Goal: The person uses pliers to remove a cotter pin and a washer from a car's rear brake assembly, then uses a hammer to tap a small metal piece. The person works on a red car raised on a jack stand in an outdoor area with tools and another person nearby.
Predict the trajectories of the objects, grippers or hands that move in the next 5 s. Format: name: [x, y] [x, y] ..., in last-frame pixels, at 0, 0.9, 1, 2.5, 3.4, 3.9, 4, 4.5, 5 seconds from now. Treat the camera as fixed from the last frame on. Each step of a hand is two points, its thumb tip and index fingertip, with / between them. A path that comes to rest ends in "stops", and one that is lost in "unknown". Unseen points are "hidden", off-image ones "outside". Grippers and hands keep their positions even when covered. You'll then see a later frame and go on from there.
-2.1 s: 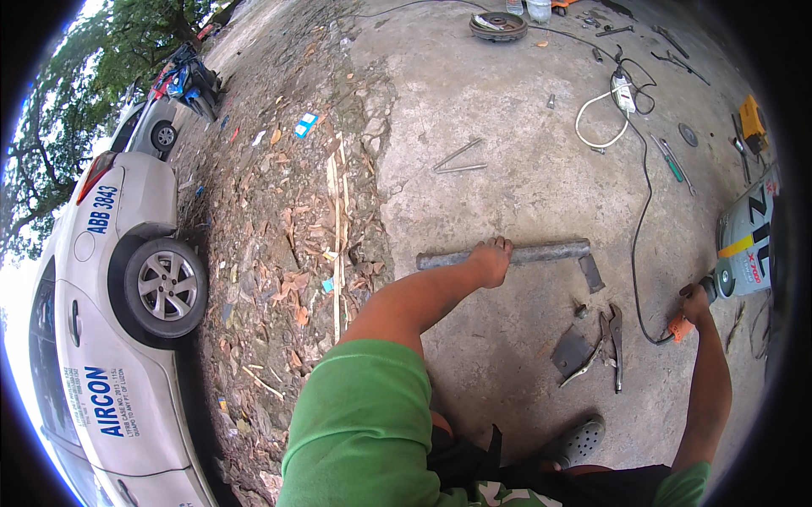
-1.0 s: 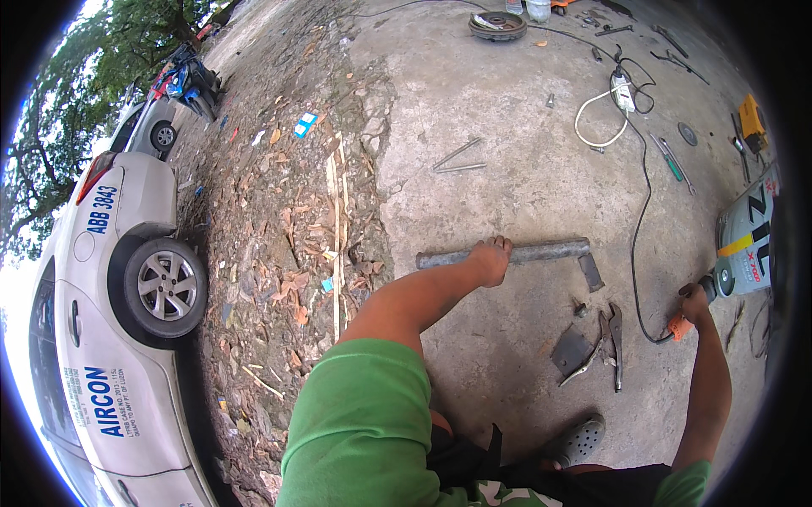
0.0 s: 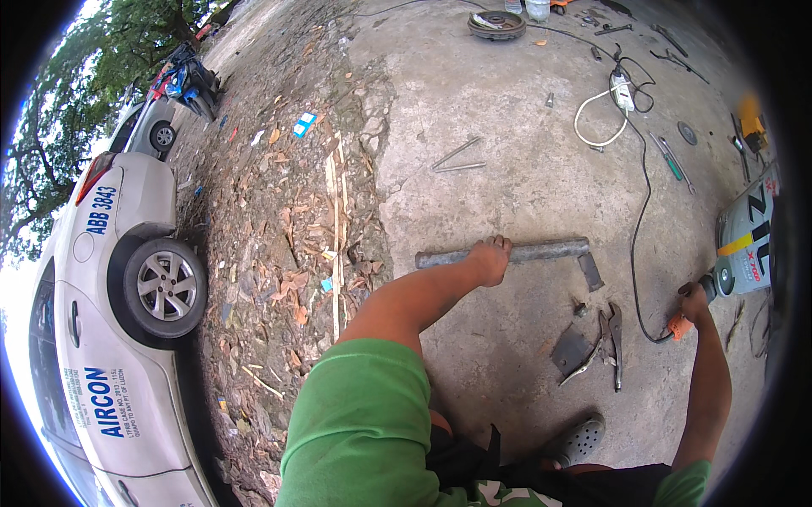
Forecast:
left hand: [495, 269]/[502, 243] [607, 183]/[644, 203] [576, 308]/[594, 341] outside unknown
right hand: [684, 300]/[683, 294] [638, 304]/[639, 258] [640, 362]/[645, 345] unknown

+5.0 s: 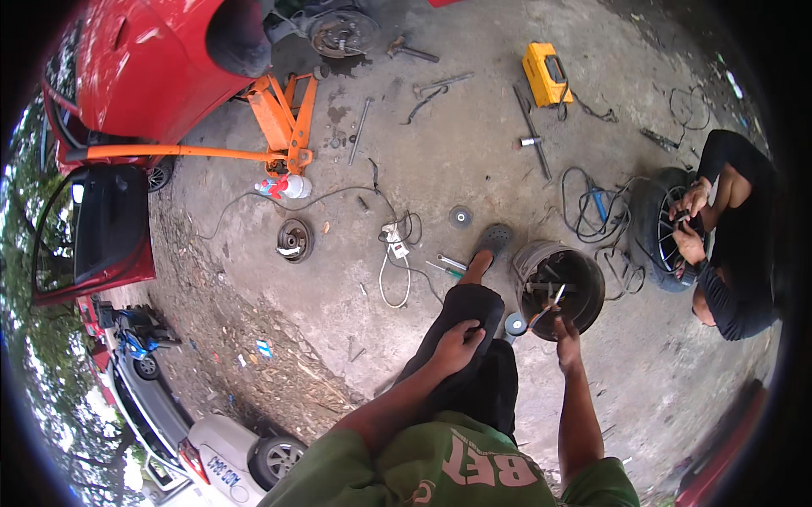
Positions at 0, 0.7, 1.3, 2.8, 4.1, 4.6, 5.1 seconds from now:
long-nose pliers with orange and black handles: [549, 307] [499, 445] [320, 347] hidden [327, 71] [325, 65] [322, 63]
left hand: [486, 336]/[478, 321] [484, 463]/[507, 417] [286, 385]/[291, 389] [256, 206]/[258, 207] [321, 27]/[329, 34] stops
right hand: [557, 317]/[552, 310] [498, 468]/[488, 454] [319, 365]/[329, 367] [298, 257]/[318, 268] [319, 82]/[321, 84] [318, 76]/[322, 80] [315, 75]/[320, 78]

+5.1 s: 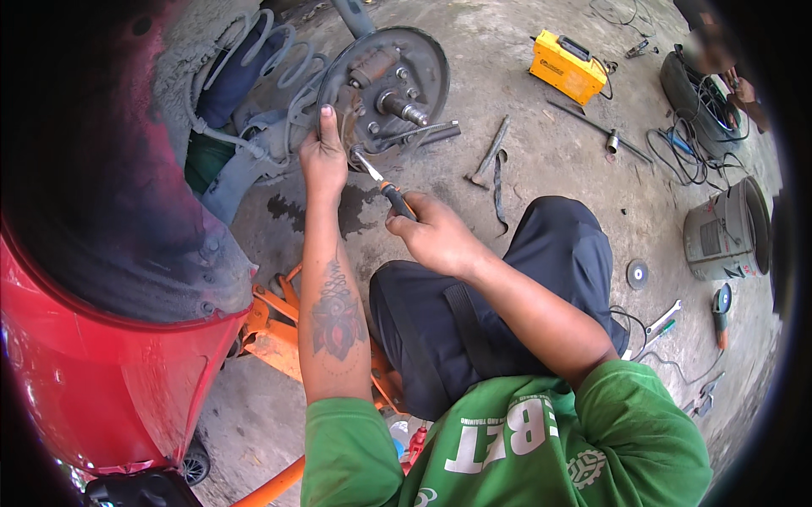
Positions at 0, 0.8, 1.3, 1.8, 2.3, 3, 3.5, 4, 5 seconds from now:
long-nose pliers with orange and black handles: [386, 188] [385, 189] [387, 182] [393, 184] [399, 161] [406, 185] [389, 186] [382, 187] [381, 179]
right hand: [392, 221]/[397, 227] [423, 190]/[375, 208] [416, 167]/[385, 187] [406, 178]/[396, 199] [407, 144]/[407, 164] [417, 212]/[431, 217] [390, 217]/[401, 205] [376, 217]/[393, 191] [374, 199]/[380, 207]

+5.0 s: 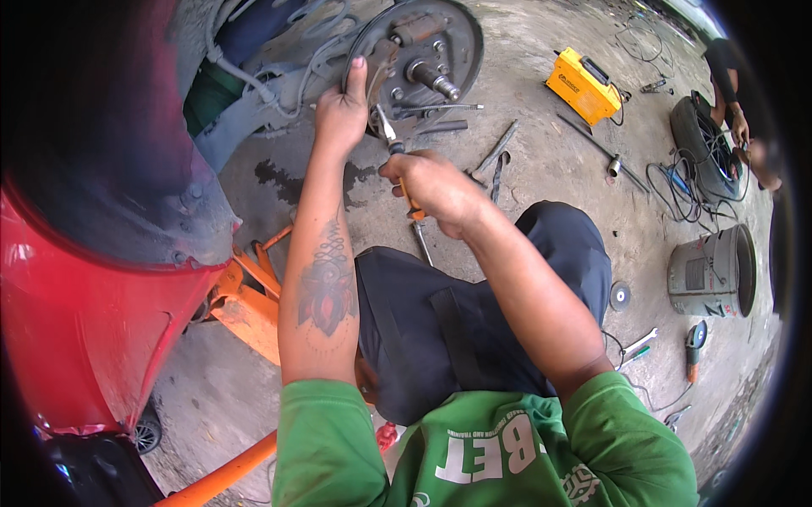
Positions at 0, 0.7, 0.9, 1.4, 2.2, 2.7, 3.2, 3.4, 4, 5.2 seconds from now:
long-nose pliers with orange and black handles: [396, 147] [419, 144] [412, 143] [400, 148] [409, 145] [408, 142] [410, 144] [402, 145] [405, 138] [418, 135]
left hand: [364, 56]/[358, 82] [369, 49]/[373, 77] [370, 50]/[373, 80] [369, 52]/[369, 83] [369, 51]/[371, 81] [371, 54]/[366, 74] [365, 55]/[362, 77] [360, 55]/[356, 81] stops
right hand: [388, 165]/[388, 177] [419, 167]/[413, 173] [410, 164]/[407, 169] [392, 169]/[419, 175] [413, 150]/[401, 164] [411, 181]/[398, 169] [417, 187]/[423, 171] [406, 194]/[422, 179] [401, 183]/[415, 169] [402, 128]/[405, 144]

